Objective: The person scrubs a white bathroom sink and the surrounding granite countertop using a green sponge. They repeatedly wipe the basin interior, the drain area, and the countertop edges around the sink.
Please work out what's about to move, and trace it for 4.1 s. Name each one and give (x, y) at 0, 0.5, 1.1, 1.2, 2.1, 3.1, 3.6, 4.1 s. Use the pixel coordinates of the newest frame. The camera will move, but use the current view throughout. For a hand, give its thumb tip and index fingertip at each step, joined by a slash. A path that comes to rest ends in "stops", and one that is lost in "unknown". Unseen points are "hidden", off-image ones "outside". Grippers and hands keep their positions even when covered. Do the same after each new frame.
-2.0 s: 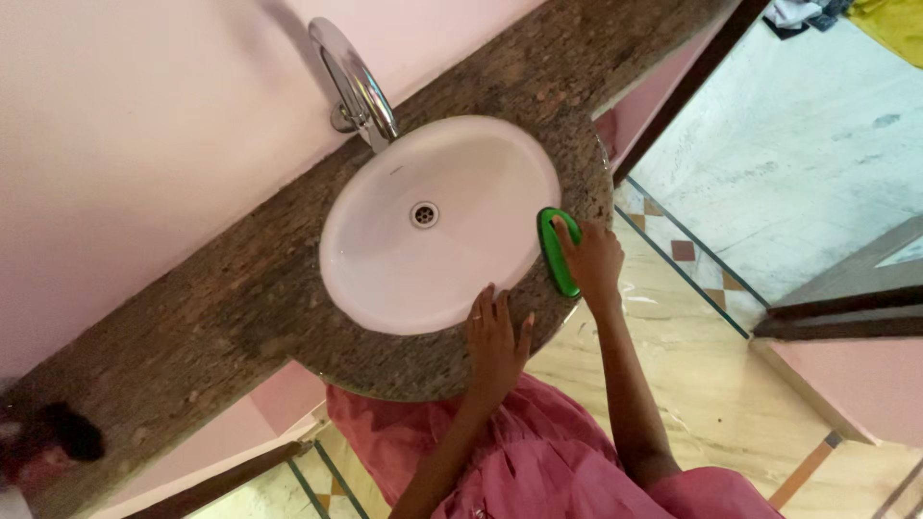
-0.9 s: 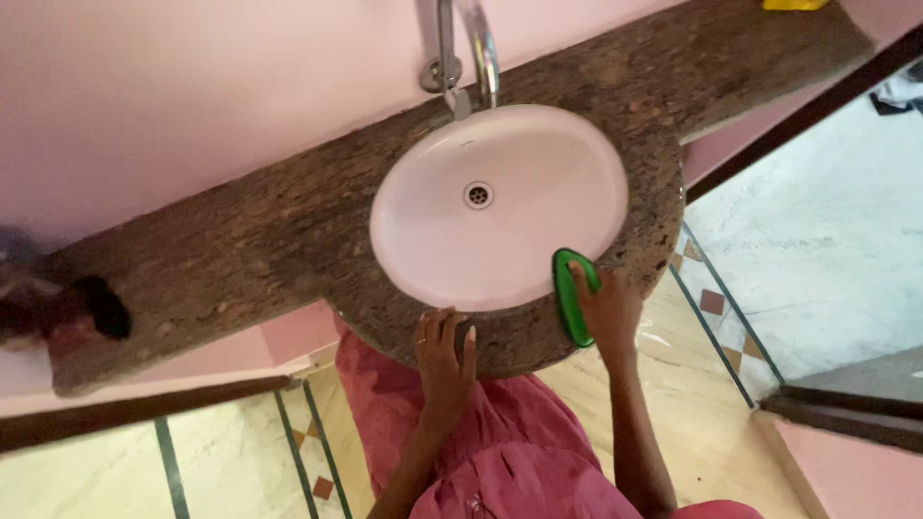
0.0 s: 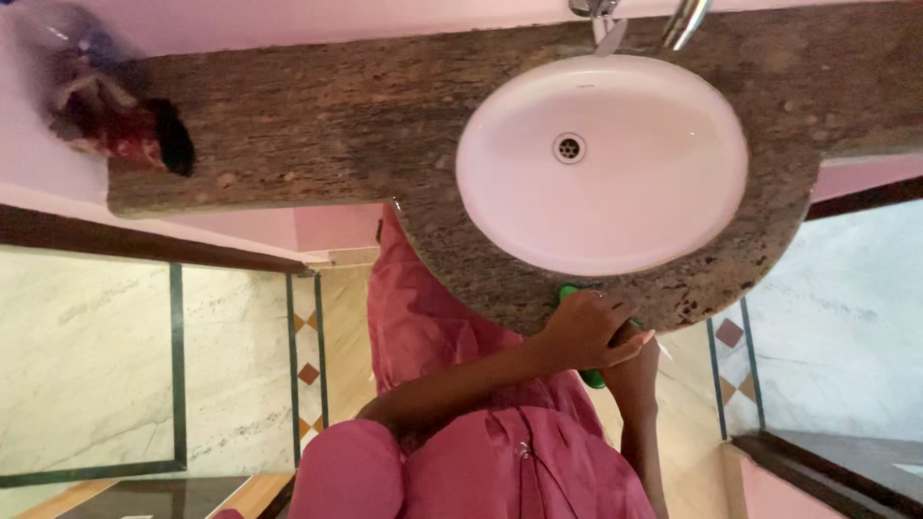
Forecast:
green scrubbing sponge with handle: (584, 334) (468, 259) (496, 311) (488, 301) (455, 245) (350, 141) (361, 108) (451, 73)
left hand: (644, 343)/(626, 315) (451, 232)/(447, 228) (485, 335)/(490, 315) (479, 318)/(482, 299) (432, 225)/(424, 204) (461, 218)/(412, 193) stops
right hand: (602, 334)/(607, 334) (448, 258)/(459, 260) (482, 356)/(493, 349) (475, 332)/(486, 330) (438, 234)/(451, 231) (318, 130)/(336, 111) (321, 86)/(359, 71) (422, 41)/(464, 60)

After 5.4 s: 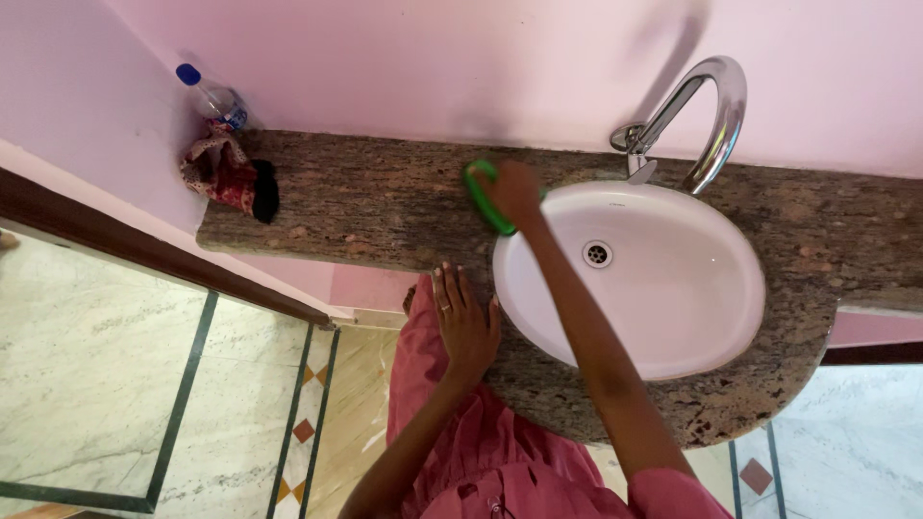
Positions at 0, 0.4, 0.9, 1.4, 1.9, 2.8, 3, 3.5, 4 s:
green scrubbing sponge with handle: (490, 198) (408, 229) (525, 188) (477, 249) (525, 176) (687, 363) (678, 387) (564, 357) (696, 407)
left hand: (493, 298)/(456, 268) (494, 303)/(446, 270) (491, 299)/(450, 270) (492, 298)/(448, 268) (499, 301)/(461, 271) (499, 299)/(462, 268) (500, 300)/(465, 269) (507, 306)/(476, 273) (580, 364)/(583, 342)
right hand: (470, 168)/(495, 187) (378, 212)/(411, 218) (512, 157)/(534, 172) (458, 228)/(485, 235) (511, 149)/(529, 161) (694, 332)/(694, 348) (687, 360)/(683, 363) (535, 348)/(547, 346) (711, 381)/(719, 392)

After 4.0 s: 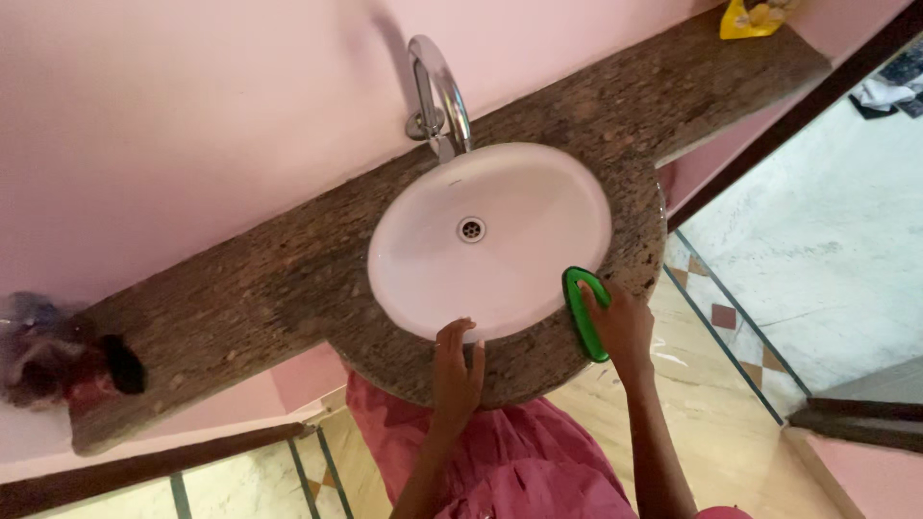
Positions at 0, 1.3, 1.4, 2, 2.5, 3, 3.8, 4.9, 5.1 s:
green scrubbing sponge with handle: (587, 311) (560, 350) (559, 350) (619, 218) (579, 303) (609, 230) (618, 191) (640, 206) (622, 273)
left hand: (479, 342)/(471, 323) (493, 334)/(483, 340) (494, 333)/(484, 341) (491, 338)/(480, 343) (494, 340)/(481, 344) (493, 338)/(480, 342) stops
right hand: (582, 285)/(597, 287) (546, 333)/(564, 331) (545, 333)/(563, 331) (616, 192)/(633, 197) (572, 280)/(587, 281) (608, 203)/(626, 210) (616, 163)/(638, 167) (640, 181)/(656, 194) (623, 244)/(638, 253)

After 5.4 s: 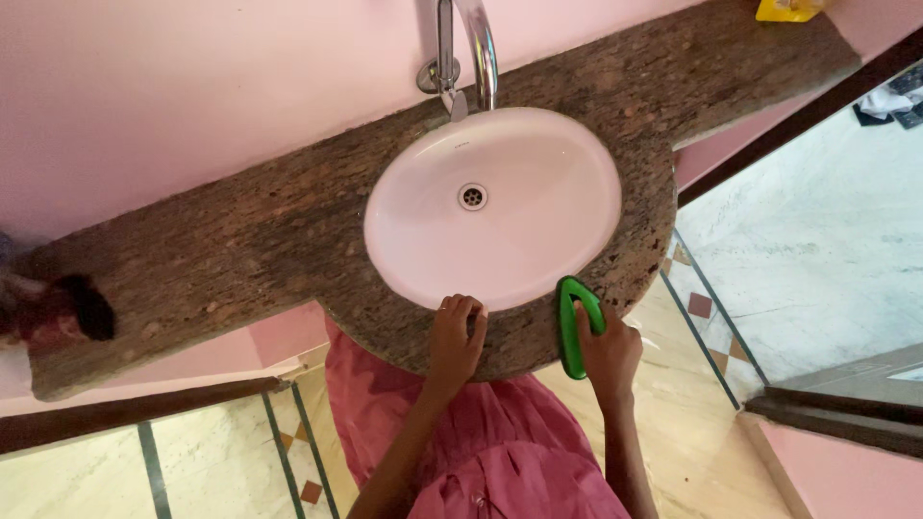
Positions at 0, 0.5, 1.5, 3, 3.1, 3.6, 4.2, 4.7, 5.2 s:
green scrubbing sponge with handle: (580, 326) (632, 224) (607, 275) (451, 318) (412, 325) (455, 345) (485, 328) (416, 327) (492, 342)
left hand: (483, 309)/(479, 312) (484, 312)/(480, 313) (474, 309)/(468, 299) (490, 319)/(473, 294) (440, 321)/(425, 309) (487, 355)/(474, 326) (519, 333)/(506, 307) (433, 330)/(424, 317) (527, 332)/(502, 313)
right hand: (579, 305)/(592, 309) (639, 196)/(650, 211) (604, 248)/(617, 253) (461, 339)/(463, 322) (420, 341)/(424, 331) (466, 369)/(465, 357) (474, 351)/(477, 345) (404, 353)/(397, 344) (497, 353)/(488, 340)

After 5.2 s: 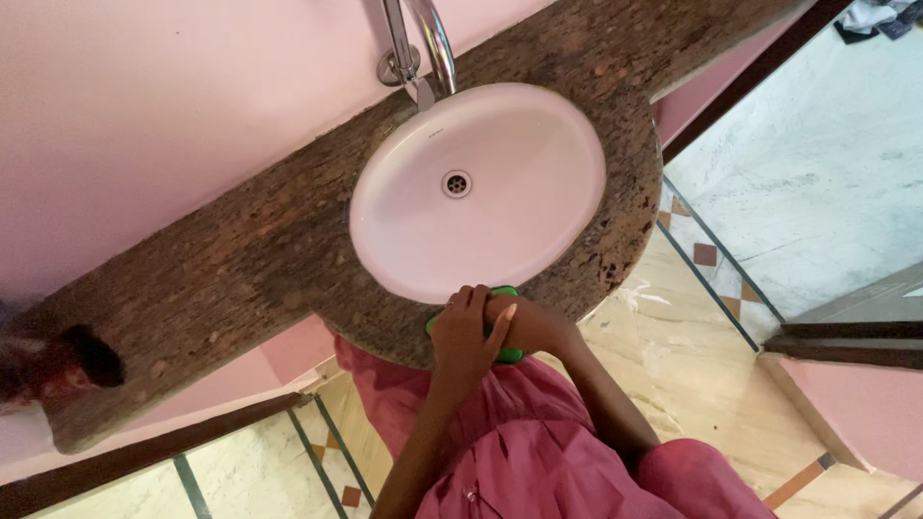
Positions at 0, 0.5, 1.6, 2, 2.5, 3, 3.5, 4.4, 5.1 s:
green scrubbing sponge with handle: (483, 323) (492, 327) (471, 307) (489, 323) (539, 300) (531, 318) (565, 286) (480, 302) (548, 312)
left hand: (514, 309)/(488, 293) (512, 309)/(489, 299) (480, 284)/(460, 289) (501, 303)/(480, 319) (577, 303)/(566, 306) (543, 336)/(525, 347) (596, 283)/(580, 290) (481, 315)/(465, 320) (568, 323)/(550, 338)
right hand: (490, 333)/(480, 322) (554, 380)/(525, 331) (643, 404)/(617, 353) (559, 375)/(547, 331) (557, 295)/(567, 281) (542, 320)/(536, 310) (611, 260)/(601, 262) (476, 301)/(472, 302) (580, 292)/(571, 297)

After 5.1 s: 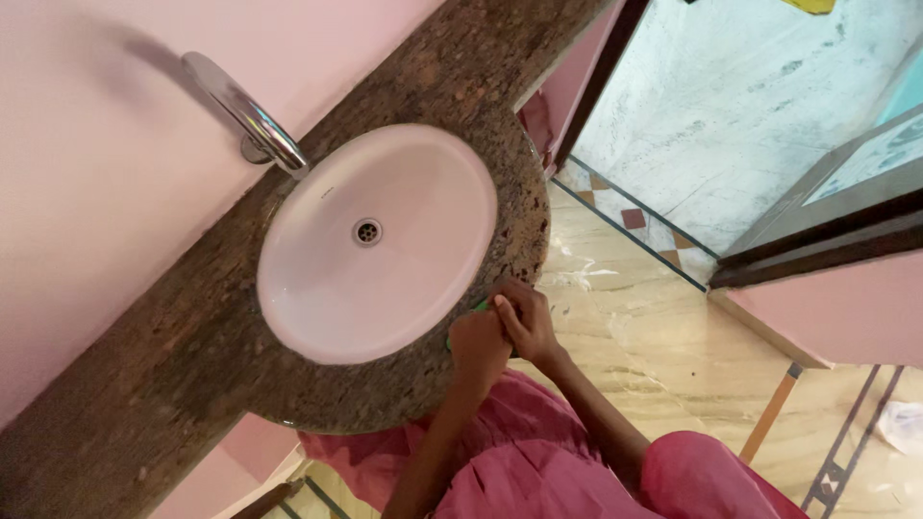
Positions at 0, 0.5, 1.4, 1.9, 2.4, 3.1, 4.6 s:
green scrubbing sponge with handle: (480, 320) (463, 331) (487, 301) (507, 198) (494, 277) (509, 230) (517, 280)
left hand: (506, 323)/(493, 342) (463, 314)/(454, 310) (475, 313)/(435, 284) (479, 313)/(447, 287) stops
right hand: (497, 296)/(495, 301) (461, 294)/(457, 303) (465, 296)/(487, 286) (499, 173)/(520, 179) (479, 268)/(498, 265) (500, 208)/(519, 207) (512, 266)/(532, 266)

